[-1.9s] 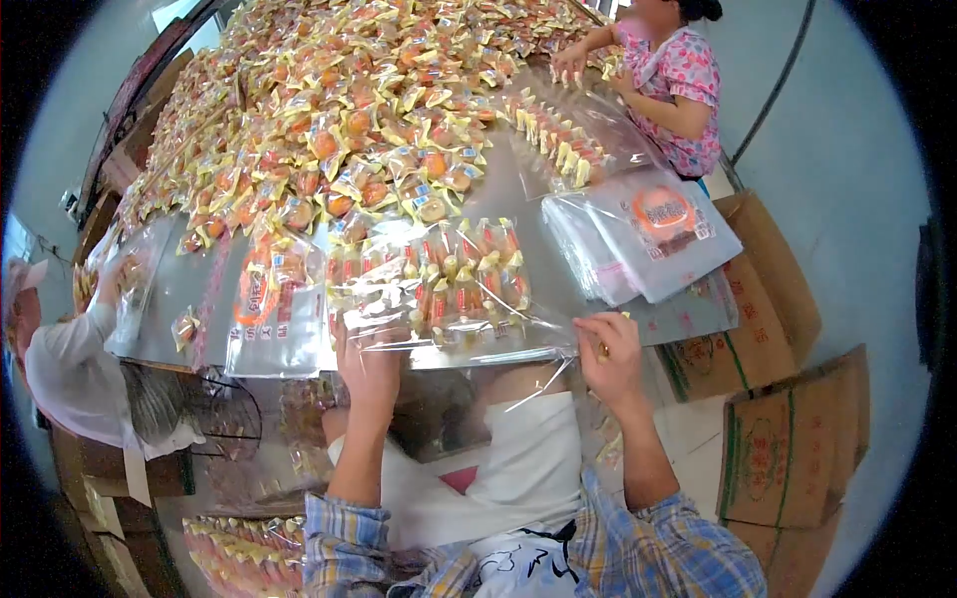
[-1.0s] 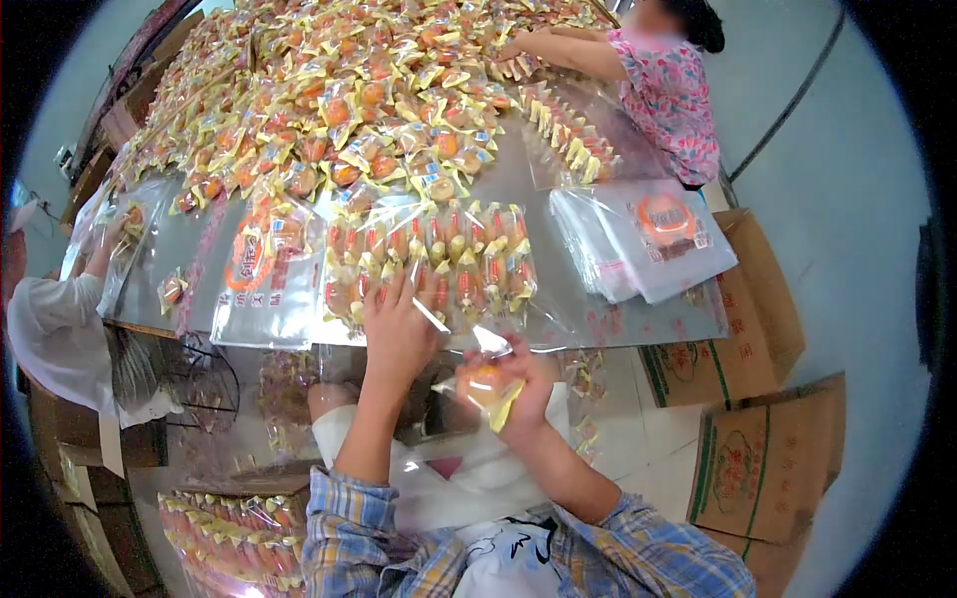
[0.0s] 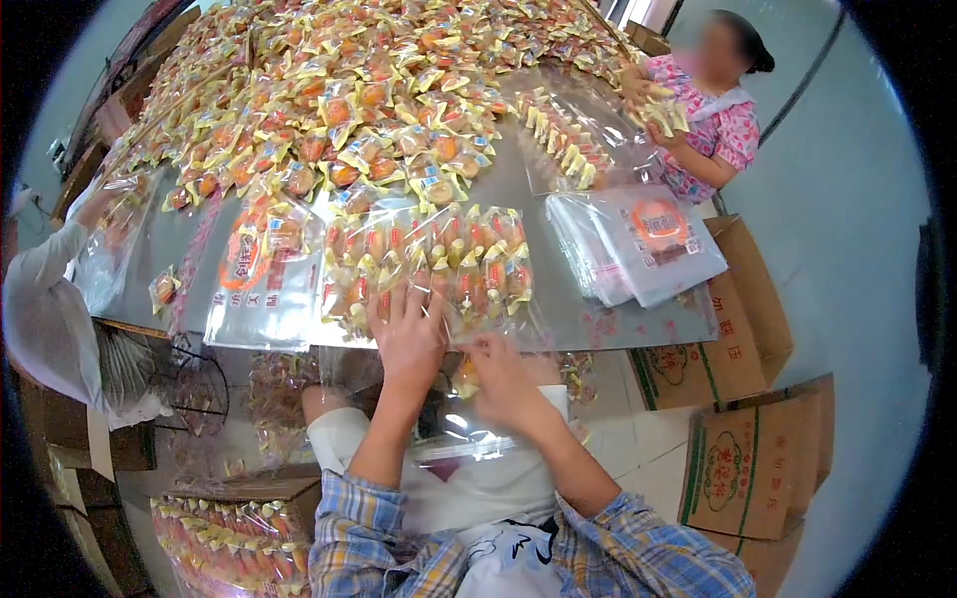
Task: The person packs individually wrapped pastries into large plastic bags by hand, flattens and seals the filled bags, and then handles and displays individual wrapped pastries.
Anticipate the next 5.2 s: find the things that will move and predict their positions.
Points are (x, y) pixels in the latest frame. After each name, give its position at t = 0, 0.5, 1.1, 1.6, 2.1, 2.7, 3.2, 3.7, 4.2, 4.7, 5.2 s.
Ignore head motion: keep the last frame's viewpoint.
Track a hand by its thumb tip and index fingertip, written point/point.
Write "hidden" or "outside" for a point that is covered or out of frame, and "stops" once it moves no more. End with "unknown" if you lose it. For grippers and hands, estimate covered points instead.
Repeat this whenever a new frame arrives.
large clear plastic bag of pastries: (428, 281) (427, 280) (426, 282) (418, 276) (412, 272) (414, 265) stops
wrapped orange pastry: (468, 374) (467, 316) (461, 299) (450, 291) (438, 287) hidden hidden hidden hidden hidden hidden
left hand: (437, 313)/(437, 287) (441, 316)/(439, 284) (435, 316)/(429, 292) (424, 301)/(417, 282) (419, 310)/(416, 282) (377, 314)/(375, 282) (389, 301)/(390, 274) (412, 303)/(422, 264) (414, 302)/(414, 276) (414, 304)/(404, 270) (422, 299)/(416, 272)
right hand: (470, 387)/(465, 348) (454, 329)/(477, 298) (447, 322)/(465, 280) (446, 310)/(452, 276) (441, 308)/(441, 277) (437, 302)/(432, 264) (424, 301)/(429, 275) (442, 310)/(440, 271) (449, 296)/(452, 268) (453, 298)/(450, 274) (443, 306)/(444, 264)

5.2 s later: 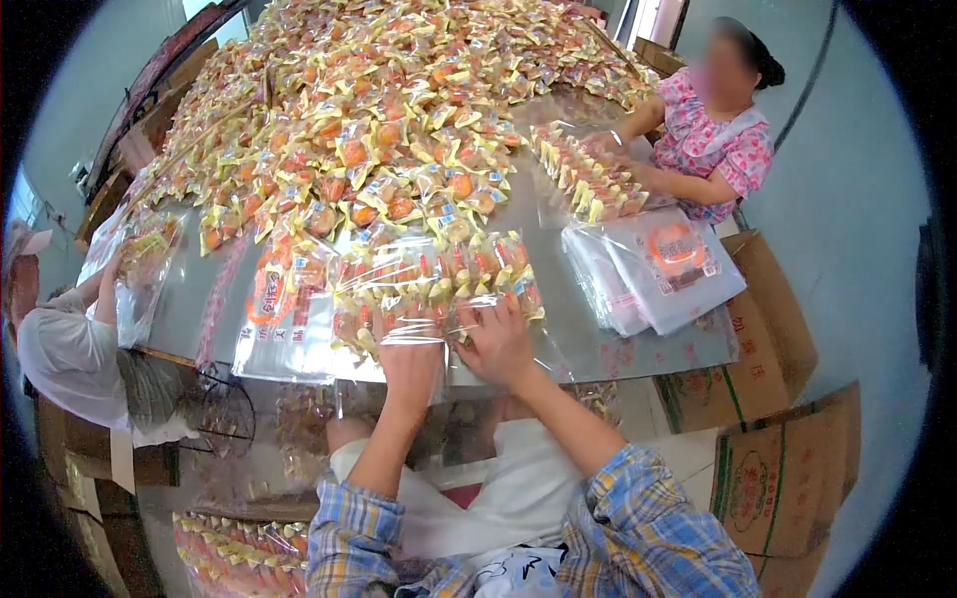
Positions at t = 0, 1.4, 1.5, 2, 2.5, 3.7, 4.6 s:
left hand: (440, 336)/(433, 311) (464, 329)/(460, 302) (470, 334)/(463, 295) (495, 324)/(499, 288) (527, 326)/(539, 283) (475, 323)/(468, 305) (438, 336)/(439, 316)
right hand: (460, 343)/(460, 303) (474, 375)/(482, 330) (478, 391)/(490, 345) (481, 410)/(493, 368) (477, 407)/(489, 369) (491, 398)/(496, 354) (473, 352)/(477, 336)

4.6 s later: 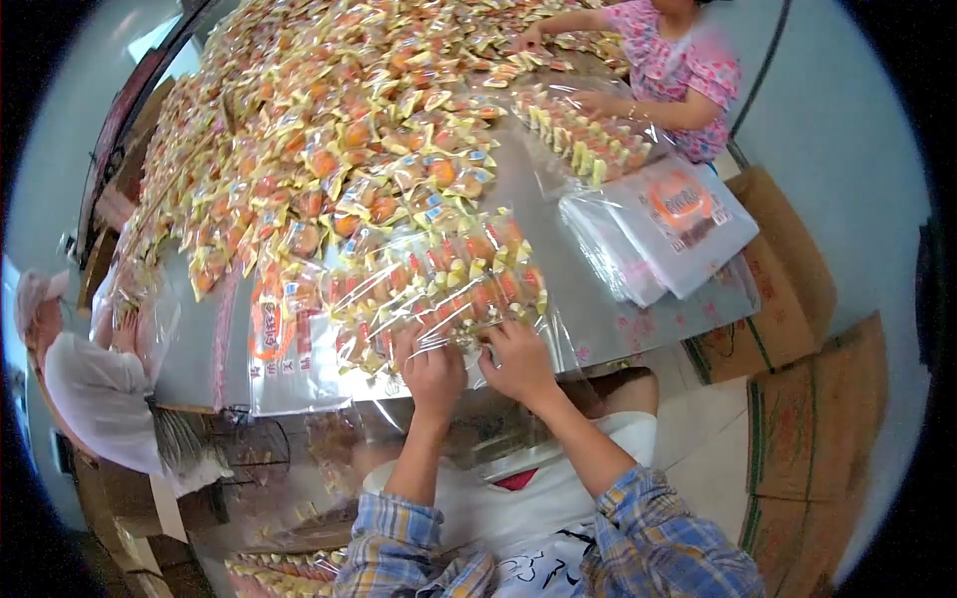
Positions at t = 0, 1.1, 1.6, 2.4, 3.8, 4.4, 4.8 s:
large clear plastic bag of pastries: (437, 302) (431, 302) (430, 300) (418, 308) (443, 297) (436, 303) (435, 301)
wrapped orange pastry: hidden hidden (408, 189) (405, 195) (473, 396) (468, 410) (461, 358)
left hand: (446, 342)/(442, 322) (407, 355)/(398, 330) (422, 357)/(404, 336) (414, 360)/(412, 336) (424, 339)/(410, 323) (447, 345)/(401, 318) (433, 348)/(407, 323)
right hand: (485, 351)/(486, 334) (487, 351)/(487, 343) (389, 385)/(383, 371) (411, 202)/(415, 175) (445, 405)/(453, 360) (478, 385)/(465, 380) (454, 380)/(475, 334)

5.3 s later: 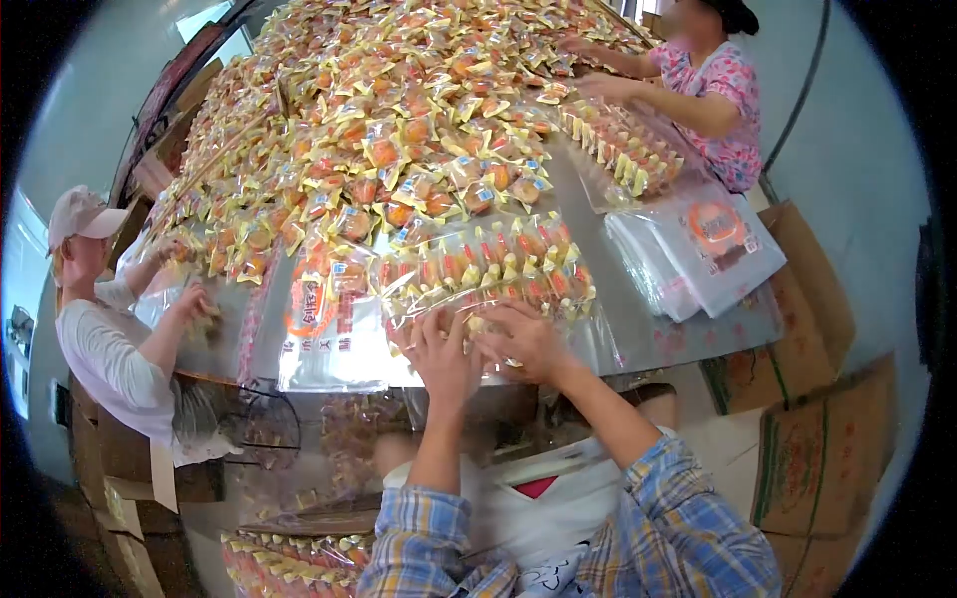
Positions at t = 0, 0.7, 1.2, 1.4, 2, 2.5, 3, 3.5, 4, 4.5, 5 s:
wrapped orange pastry: (490, 338) (488, 342) (484, 313) (482, 312) hidden hidden hidden hidden hidden hidden hidden
left hand: (474, 336)/(463, 308) (468, 336)/(454, 309) (464, 325)/(450, 305) (465, 321)/(450, 303) (489, 328)/(468, 289) (491, 312)/(469, 290) (502, 311)/(491, 284) (485, 305)/(484, 276) (494, 312)/(482, 285) (497, 315)/(484, 286) (481, 322)/(467, 286)
right hand: (487, 364)/(479, 338) (496, 351)/(483, 330) (497, 323)/(491, 307) (490, 320)/(480, 298) (506, 319)/(481, 284) (518, 297)/(500, 267) (522, 304)/(500, 272) (521, 290)/(506, 262) (514, 295)/(503, 273) (515, 316)/(500, 285) (496, 315)/(494, 284)

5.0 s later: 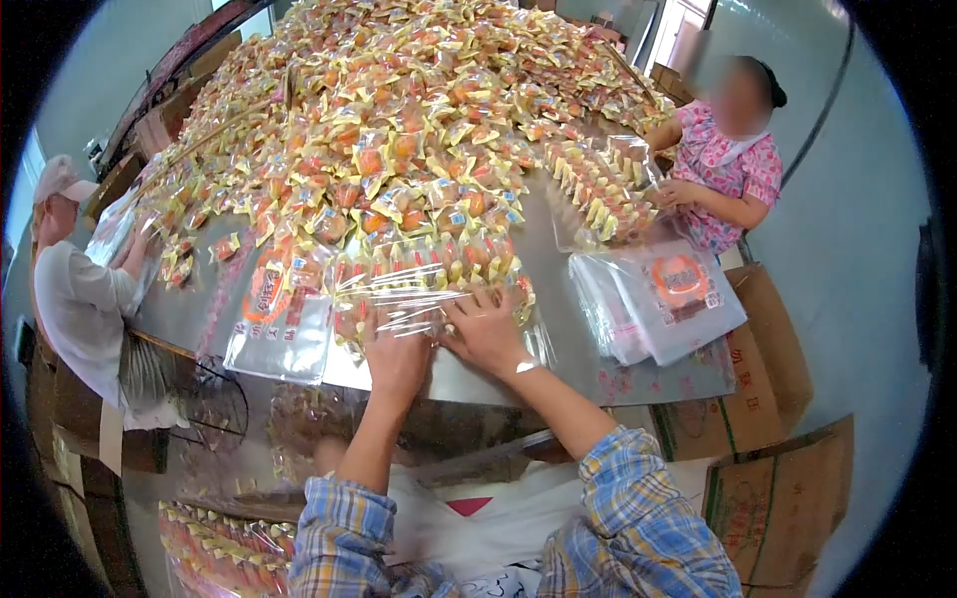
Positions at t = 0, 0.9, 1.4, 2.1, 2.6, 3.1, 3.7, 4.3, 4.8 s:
large clear plastic bag of pastries: (431, 299) (428, 296) (428, 288) (424, 291) (427, 305) (427, 305) (424, 313) (424, 313) (417, 318)
left hand: (431, 338)/(424, 302) (413, 340)/(407, 306) (414, 334)/(405, 300) (411, 322)/(403, 292) (433, 490)/(420, 467) (384, 485)/(331, 465) (370, 492)/(373, 488) (369, 496)/(370, 495) (380, 522)/(371, 511)
right hand: (447, 334)/(449, 303) (430, 326)/(420, 292) (442, 323)/(443, 283) (434, 318)/(429, 288) (495, 442)/(505, 409) (476, 513)/(480, 485) (366, 383)/(338, 353) (357, 366)/(342, 340) (344, 365)/(342, 344)

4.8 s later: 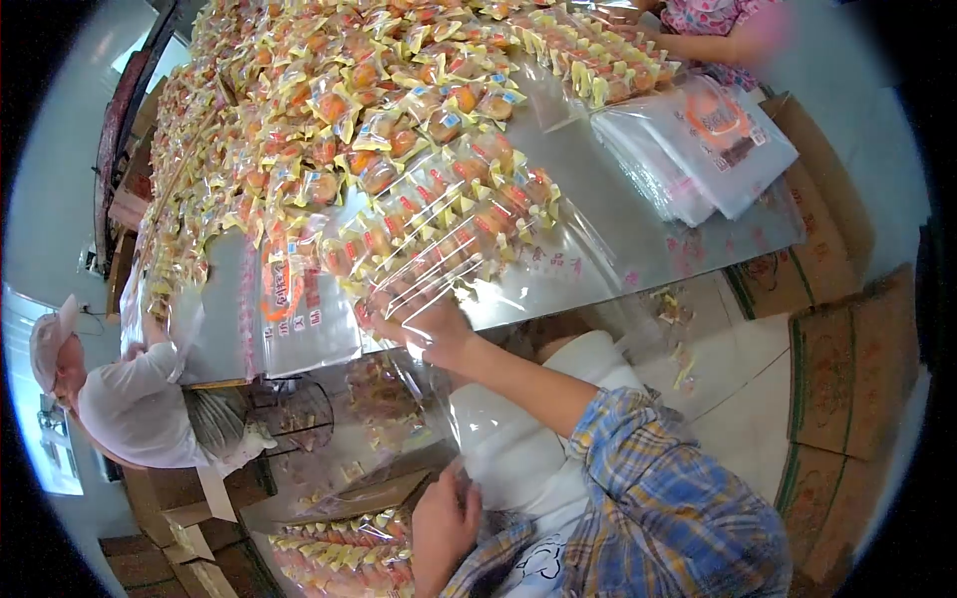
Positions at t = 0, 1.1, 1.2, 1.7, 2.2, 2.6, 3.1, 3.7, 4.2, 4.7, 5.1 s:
large clear plastic bag of pastries: (441, 247) (436, 235) (439, 239) (438, 255) (441, 251) (440, 253) (524, 296) hidden hidden hidden hidden
left hand: (474, 486)/(462, 475) (466, 417)/(474, 416) (452, 425)/(458, 424) (371, 428)/(357, 426) (512, 340)/(469, 297) (497, 351)/(467, 300) (564, 425)/(578, 381) (619, 507)/(638, 476) (606, 518)/(624, 492) (575, 540)/(590, 522) (564, 539)/(577, 524)
right hand: (382, 330)/(370, 308) (410, 284)/(387, 257) (416, 273)/(385, 252) (456, 285)/(442, 251) (451, 267)/(431, 243) (448, 270)/(428, 242) (562, 476)/(565, 469) (756, 579)/(758, 576) unknown

